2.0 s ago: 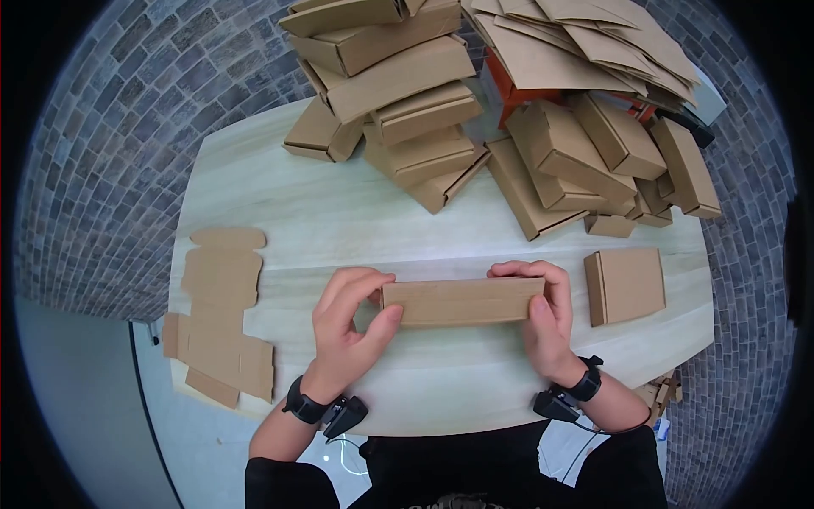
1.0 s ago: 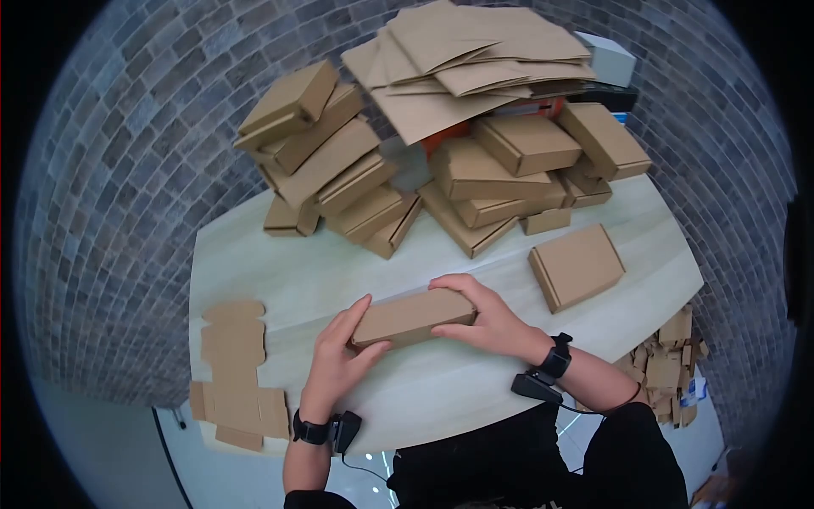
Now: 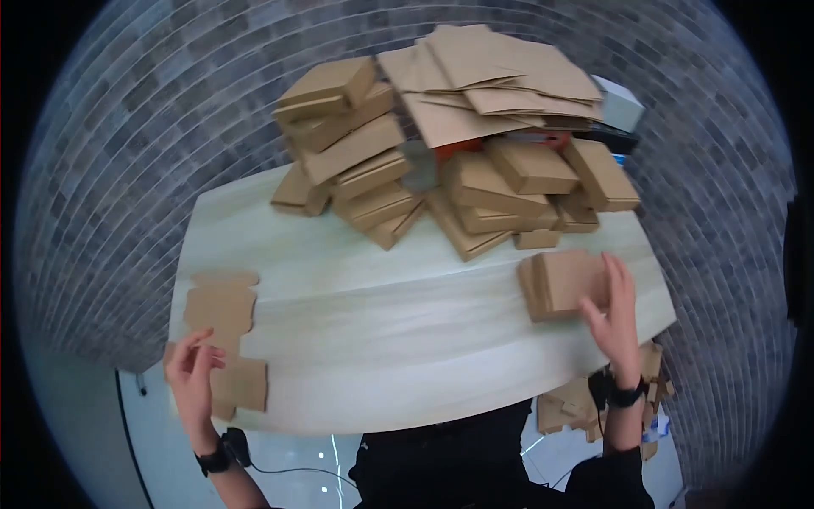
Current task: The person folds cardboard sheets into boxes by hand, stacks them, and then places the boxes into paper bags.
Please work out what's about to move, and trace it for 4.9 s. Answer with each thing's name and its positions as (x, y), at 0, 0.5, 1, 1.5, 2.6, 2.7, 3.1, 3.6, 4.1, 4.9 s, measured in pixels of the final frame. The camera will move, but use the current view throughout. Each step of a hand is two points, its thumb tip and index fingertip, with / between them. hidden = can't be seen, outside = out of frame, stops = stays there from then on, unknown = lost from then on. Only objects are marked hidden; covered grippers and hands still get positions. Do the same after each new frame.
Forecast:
brown cardboard box: (572, 280) (579, 271) (589, 270) stops
foldable brown cardboard box blank: (226, 341) (219, 357) (225, 353) (255, 350) (372, 365) (374, 367) (384, 390) (382, 397) (393, 406) (370, 388)
left hand: (209, 345)/(211, 331) (178, 367)/(166, 361) (184, 354)/(184, 360) (217, 375)/(217, 366) (330, 404)/(313, 351) (331, 404)/(314, 352) (330, 406)/(326, 370) (304, 403)/(304, 363) (325, 386)/(327, 362) (313, 348)/(345, 340)
right hand: (582, 303)/(607, 255) (563, 295)/(574, 259) (488, 335)/(483, 321) (414, 362)/(406, 351) (397, 359)/(400, 316) (406, 362)/(402, 319) (419, 368)/(400, 335) (446, 361)/(406, 334) (415, 372)/(395, 341) (414, 448)/(388, 337)

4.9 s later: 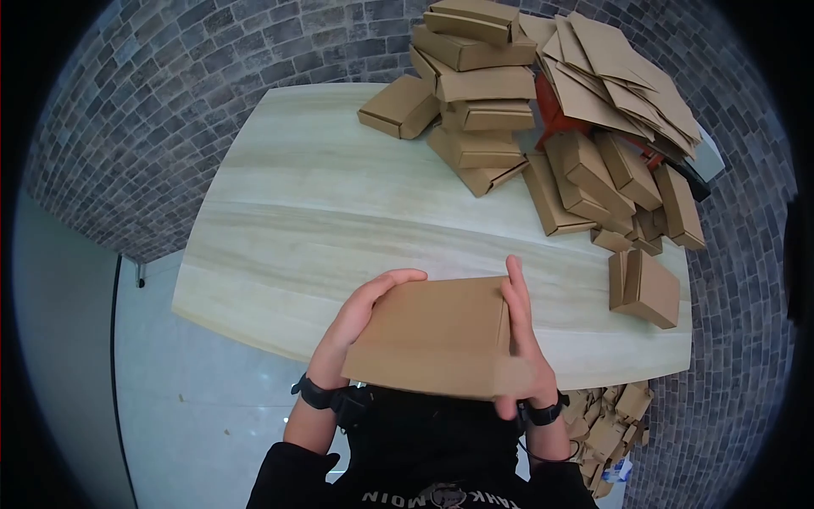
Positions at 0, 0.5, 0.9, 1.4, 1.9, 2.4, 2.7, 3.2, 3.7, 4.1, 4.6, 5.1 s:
foldable brown cardboard box blank: (435, 335) (473, 309) (471, 288) stops
left hand: (389, 273)/(424, 274) (419, 324)/(421, 265) (415, 293)/(396, 250) (422, 293)/(406, 248) (413, 295)/(408, 257) (405, 289)/(404, 244) (410, 290)/(403, 240) (406, 285)/(401, 239) (414, 294)/(406, 240) (416, 307)/(404, 250) (406, 288)/(410, 243) (414, 303)/(409, 242)
right hand: (493, 413)/(498, 281) (513, 317)/(518, 292) (517, 301)/(543, 268) (518, 302)/(538, 266) (519, 304)/(529, 272) (516, 306)/(546, 263) (520, 304)/(551, 258) (519, 303)/(544, 257) (520, 299)/(536, 258) stops

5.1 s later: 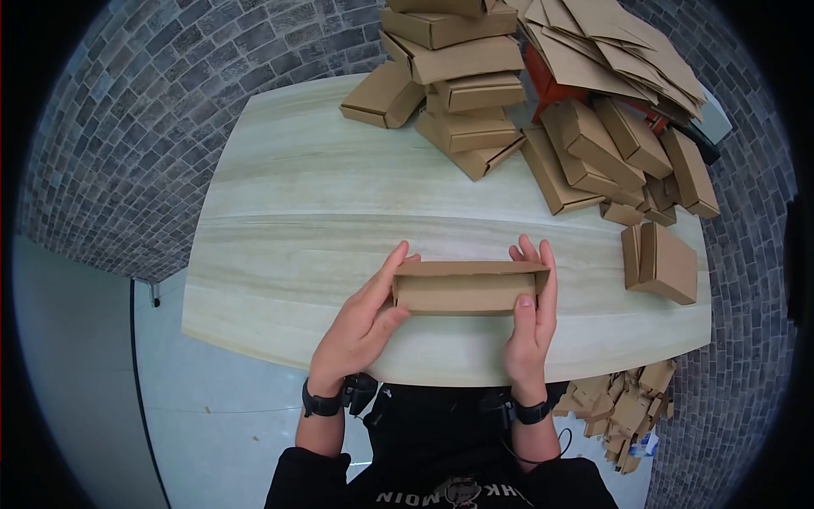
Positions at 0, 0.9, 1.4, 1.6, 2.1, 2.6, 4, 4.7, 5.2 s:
foldable brown cardboard box blank: (468, 288) (466, 289) (462, 287) (462, 291) (461, 287) (437, 315) (294, 117) (298, 123) (298, 123)
brown cardboard box: (382, 95) (382, 95) (382, 95) (382, 95) (382, 95) (382, 95) (382, 95) (390, 107) (297, 43)
left hand: (410, 308)/(400, 242) (393, 291)/(399, 246) (392, 294)/(400, 252) (401, 311)/(407, 260) (409, 308)/(413, 279) (353, 297)/(365, 270) (363, 101)/(355, 87) (404, 117)/(395, 84) (292, 37)/(300, 40)
right hand: (525, 294)/(542, 240) (522, 299)/(537, 248) (520, 298)/(528, 253) (520, 303)/(521, 267) (502, 317)/(515, 283) (507, 371)/(502, 366) (564, 333)/(559, 323) (569, 332)/(564, 323) (569, 337)/(565, 328)

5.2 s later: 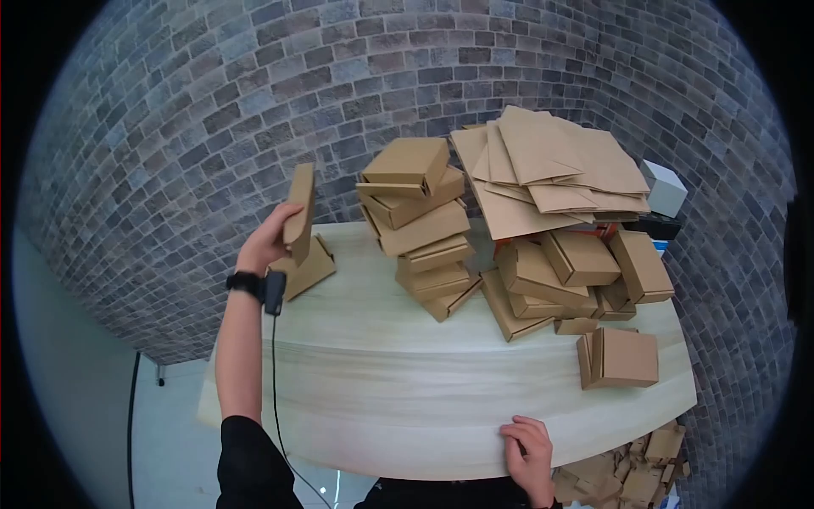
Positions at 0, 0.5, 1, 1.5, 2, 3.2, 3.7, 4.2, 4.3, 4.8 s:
brown cardboard box: (300, 211) (392, 412) (441, 402) (444, 410) (442, 410) (434, 420) (432, 426) (435, 414) stops
left hand: (296, 206)/(303, 205) (369, 408)/(398, 400) (382, 395)/(389, 372) (398, 430)/(399, 409) (423, 428)/(392, 385) (404, 437)/(378, 388) (404, 438)/(391, 401) (403, 419)/(375, 383) (397, 416)/(371, 378) (393, 412)/(372, 373)
right hand: (515, 437)/(509, 431) (428, 440)/(450, 374) (461, 426)/(482, 393) (464, 424)/(492, 387) (463, 433)/(490, 397) (443, 451)/(491, 399) (442, 453)/(478, 405) (485, 420)/(500, 386) (482, 418)/(492, 384) (482, 418)/(495, 379)

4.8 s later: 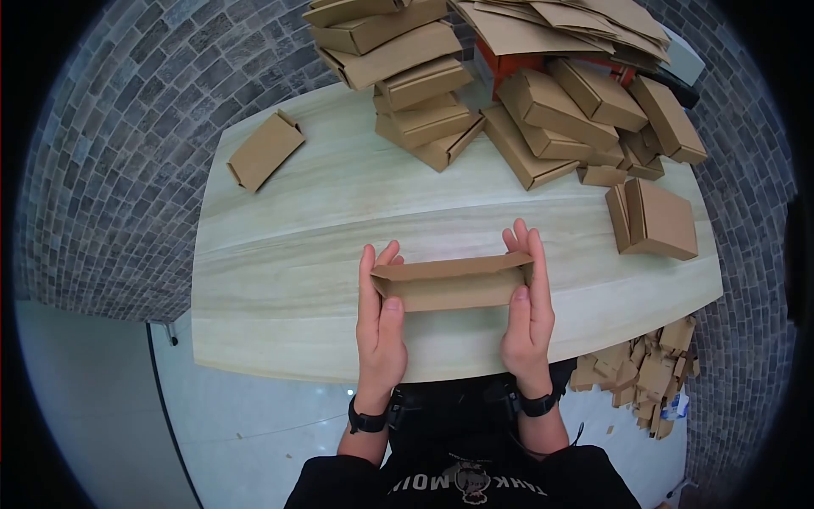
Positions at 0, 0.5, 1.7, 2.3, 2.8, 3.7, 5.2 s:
brown cardboard box: (450, 282) (451, 281) (455, 283) (454, 282) (457, 290) (259, 138) (263, 140)
right hand: (521, 289)/(532, 230) (522, 284)/(531, 225) (532, 283)/(518, 242) (531, 291)/(511, 276) (522, 300)/(505, 284) (555, 321)/(545, 320) (323, 105)/(340, 101)

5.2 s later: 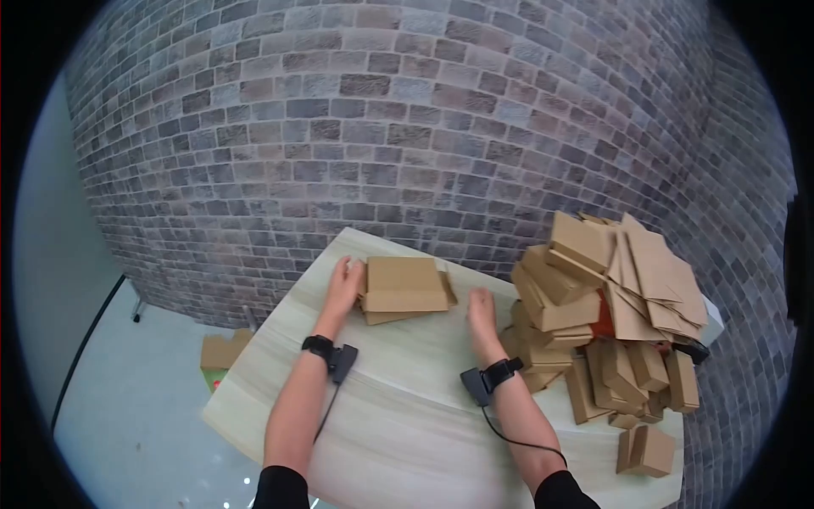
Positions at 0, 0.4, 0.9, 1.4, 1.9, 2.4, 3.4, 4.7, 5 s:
foldable brown cardboard box blank: (394, 317) (404, 327) (465, 457) (575, 477) (569, 474) (574, 463) (574, 463) (574, 463) (563, 468)
brown cardboard box: (404, 284) (408, 293) (462, 411) (573, 446) (558, 436) (561, 418) (561, 419) (567, 424) (568, 424)
left hand: (355, 262)/(347, 256) (377, 271)/(370, 259) (423, 379)/(438, 372) (554, 413)/(547, 415) (535, 421)/(531, 411) (534, 410)/(528, 375) (537, 404)/(527, 372) (519, 476)/(534, 439) (520, 490)/(530, 457)
right hand: (467, 291)/(473, 291) (447, 297)/(451, 280) (519, 424)/(525, 383) (583, 466)/(602, 432) (586, 437)/(576, 429) (584, 419)/(583, 387) (578, 427)/(596, 389) (586, 434)/(583, 415) (609, 431)/(611, 403)

